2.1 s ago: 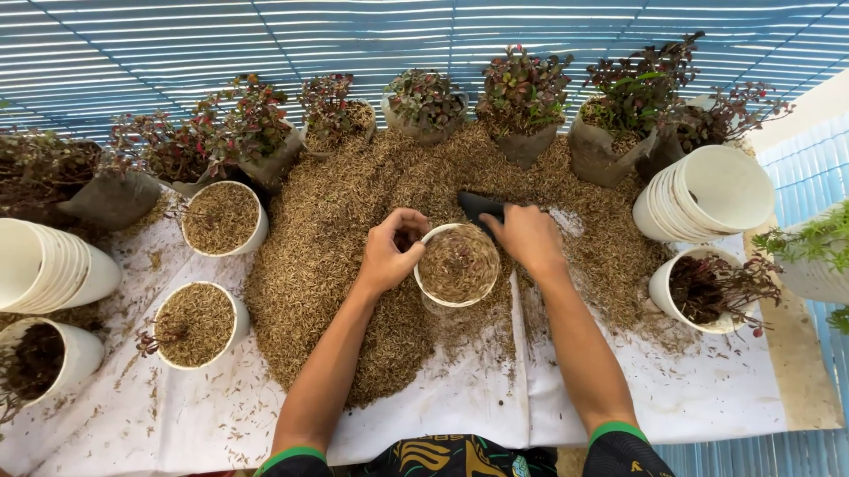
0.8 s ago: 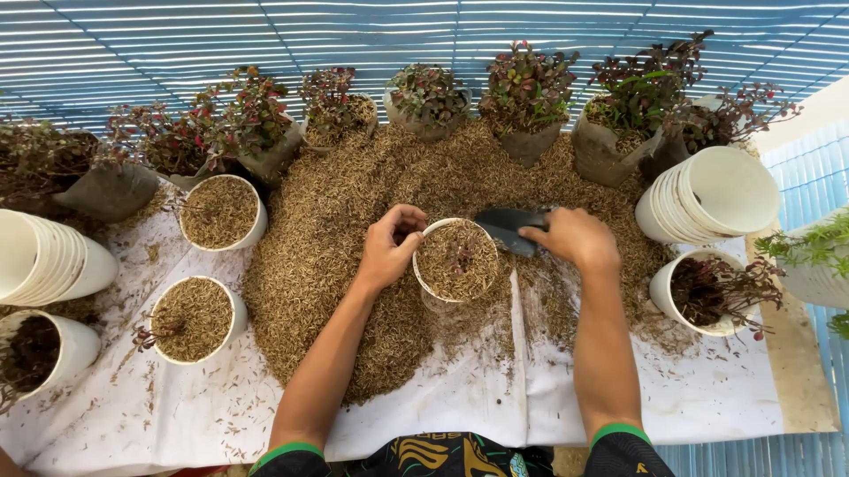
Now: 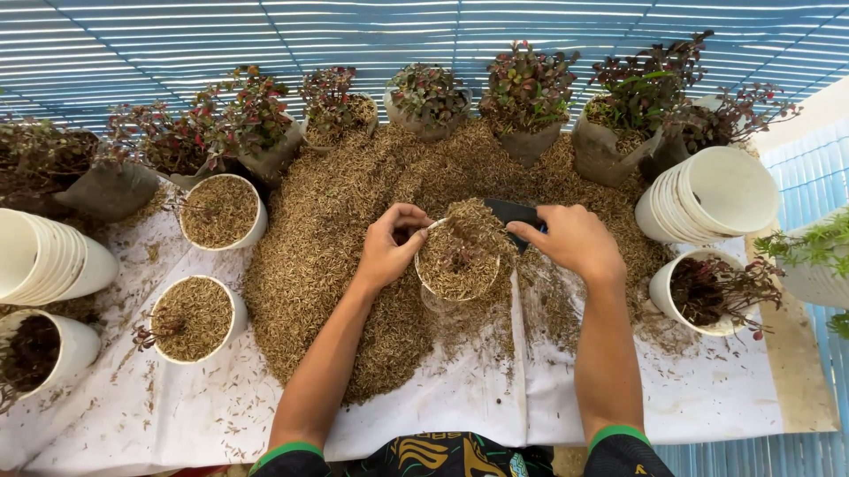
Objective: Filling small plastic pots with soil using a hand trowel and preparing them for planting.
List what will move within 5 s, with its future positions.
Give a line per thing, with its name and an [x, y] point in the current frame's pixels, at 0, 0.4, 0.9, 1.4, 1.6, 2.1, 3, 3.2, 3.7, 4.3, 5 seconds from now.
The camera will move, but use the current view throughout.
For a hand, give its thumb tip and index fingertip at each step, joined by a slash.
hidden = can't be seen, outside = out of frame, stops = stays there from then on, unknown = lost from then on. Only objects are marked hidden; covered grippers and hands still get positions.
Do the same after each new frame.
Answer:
black hand trowel with blue handle: [523, 216] [513, 214] [553, 199] [544, 200] [538, 198] [541, 197] [551, 188] [546, 191] [545, 192] [555, 197] [539, 187]
right hand: [510, 226]/[534, 232] [506, 225]/[539, 220] [536, 206]/[559, 246] [535, 209]/[556, 253] [532, 214]/[548, 252] [529, 212]/[537, 246] [533, 193]/[568, 243] [529, 198]/[564, 244] [529, 202]/[566, 246] [550, 206]/[581, 259] [524, 195]/[560, 241]

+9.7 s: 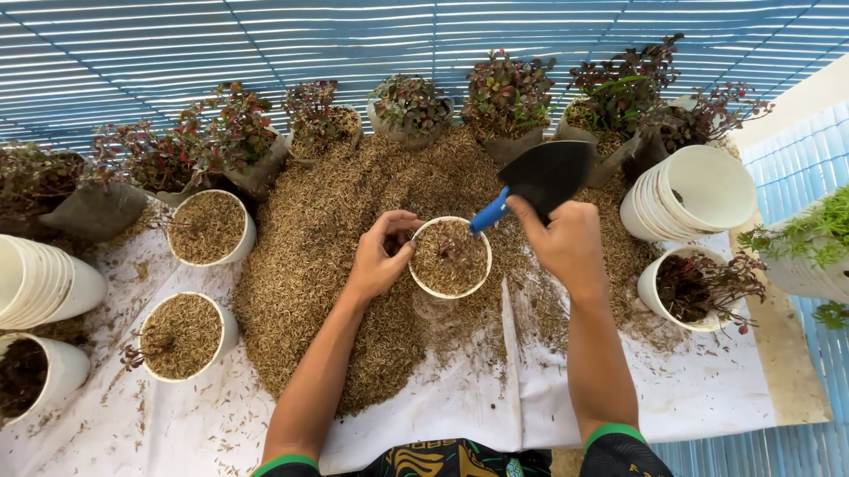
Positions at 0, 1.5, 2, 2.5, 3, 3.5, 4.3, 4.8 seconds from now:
black hand trowel with blue handle: [533, 186] [528, 186] [530, 187] [520, 191] stops

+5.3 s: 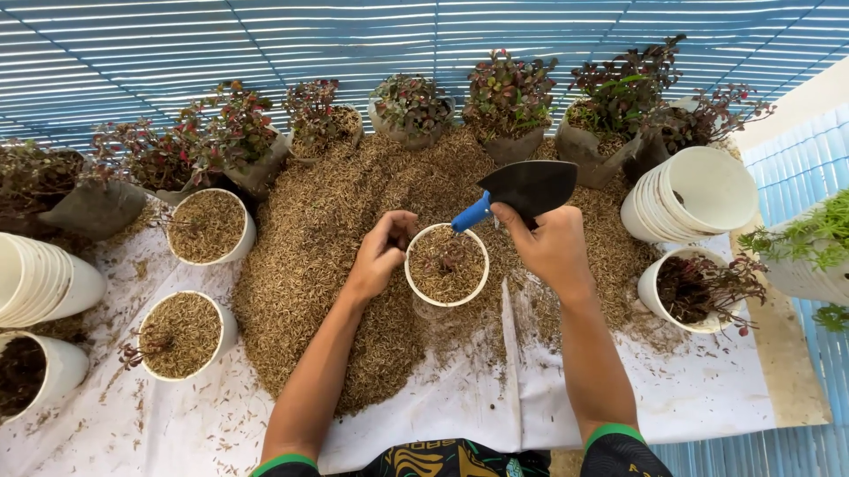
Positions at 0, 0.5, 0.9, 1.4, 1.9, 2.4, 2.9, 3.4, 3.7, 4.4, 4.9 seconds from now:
black hand trowel with blue handle: [515, 195] [521, 191] [509, 194] [547, 175] [503, 246] [502, 248] [498, 247] [543, 190] [525, 197] [518, 184] [493, 209]
left hand: [404, 255]/[413, 222] [410, 252]/[417, 218] [413, 247]/[417, 218] [434, 285]/[423, 217] [447, 319]/[432, 211] [443, 319]/[432, 212] [442, 313]/[432, 215] [446, 312]/[430, 214] [441, 306]/[433, 215] [447, 312]/[429, 214] [450, 312]/[435, 217]
right hand: [496, 203]/[531, 247] [501, 200]/[533, 244] [490, 207]/[527, 244] [542, 175]/[556, 220] [505, 245]/[526, 265] [500, 249]/[519, 265] [495, 245]/[513, 261] [528, 198]/[531, 230] [522, 211]/[527, 242] [505, 188]/[518, 225] [494, 221]/[483, 200]

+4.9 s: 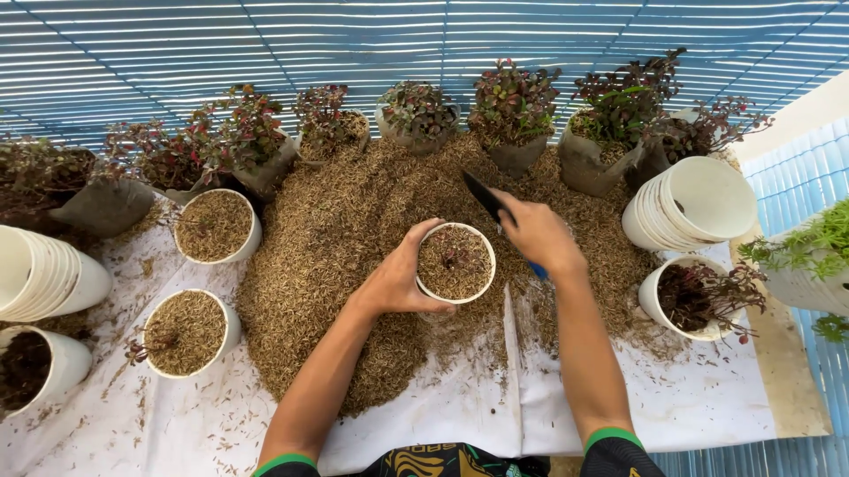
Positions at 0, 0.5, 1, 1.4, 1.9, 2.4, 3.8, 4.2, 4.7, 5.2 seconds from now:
black hand trowel with blue handle: [497, 212] [472, 212] [467, 209] [466, 210] [465, 207] [496, 206] [482, 232] [443, 310] [458, 235] [500, 308]
white pot with soil and seedling: [454, 264] [427, 247] [181, 271] [146, 271] [153, 264] stops
left hand: [454, 312]/[441, 218] [431, 296]/[396, 201] [236, 282]/[87, 263] [184, 262]/[46, 279] [195, 258]/[72, 278] [255, 260]/[172, 250] [381, 173]/[391, 167] [352, 170]/[378, 170] stops
right hand: [499, 224]/[488, 203] [472, 223]/[469, 190] [468, 223]/[469, 193] [469, 224]/[470, 193] [469, 221]/[470, 192] [506, 215]/[515, 183] [472, 247]/[485, 242] [449, 328]/[451, 311] [446, 258]/[460, 256] [513, 325]/[519, 313]

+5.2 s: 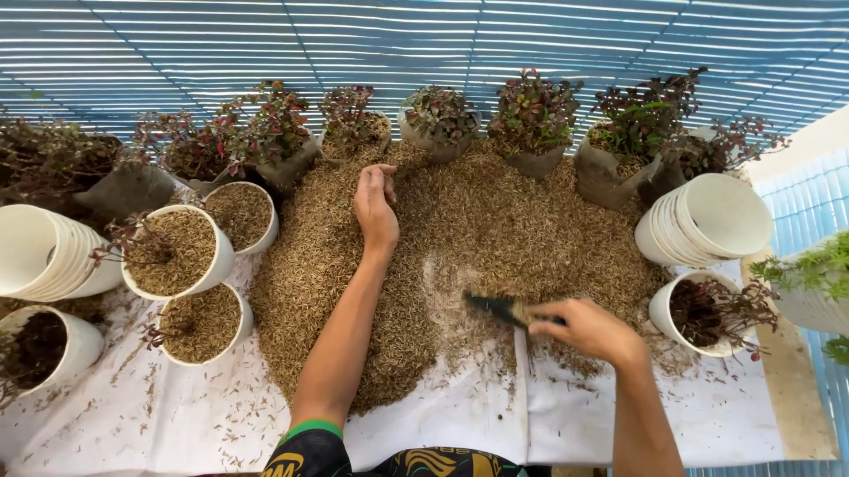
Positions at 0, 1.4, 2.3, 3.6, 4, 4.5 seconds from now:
black hand trowel with blue handle: [515, 313] [495, 234] [511, 208] [511, 208] [511, 208] [531, 187]
empty white plastic pot: [726, 216] [726, 216] [726, 216] [450, 261] [440, 240] [441, 239]
left hand: [371, 170]/[394, 173] [372, 172]/[395, 174] [380, 172]/[399, 172] [422, 183]/[441, 196] [425, 214]/[445, 195] [423, 213]/[444, 197]
right hand: [526, 330]/[531, 320] [492, 248]/[499, 245] [655, 191]/[680, 184] [468, 302]/[455, 297] [485, 240]/[474, 228] [536, 199]/[540, 193]

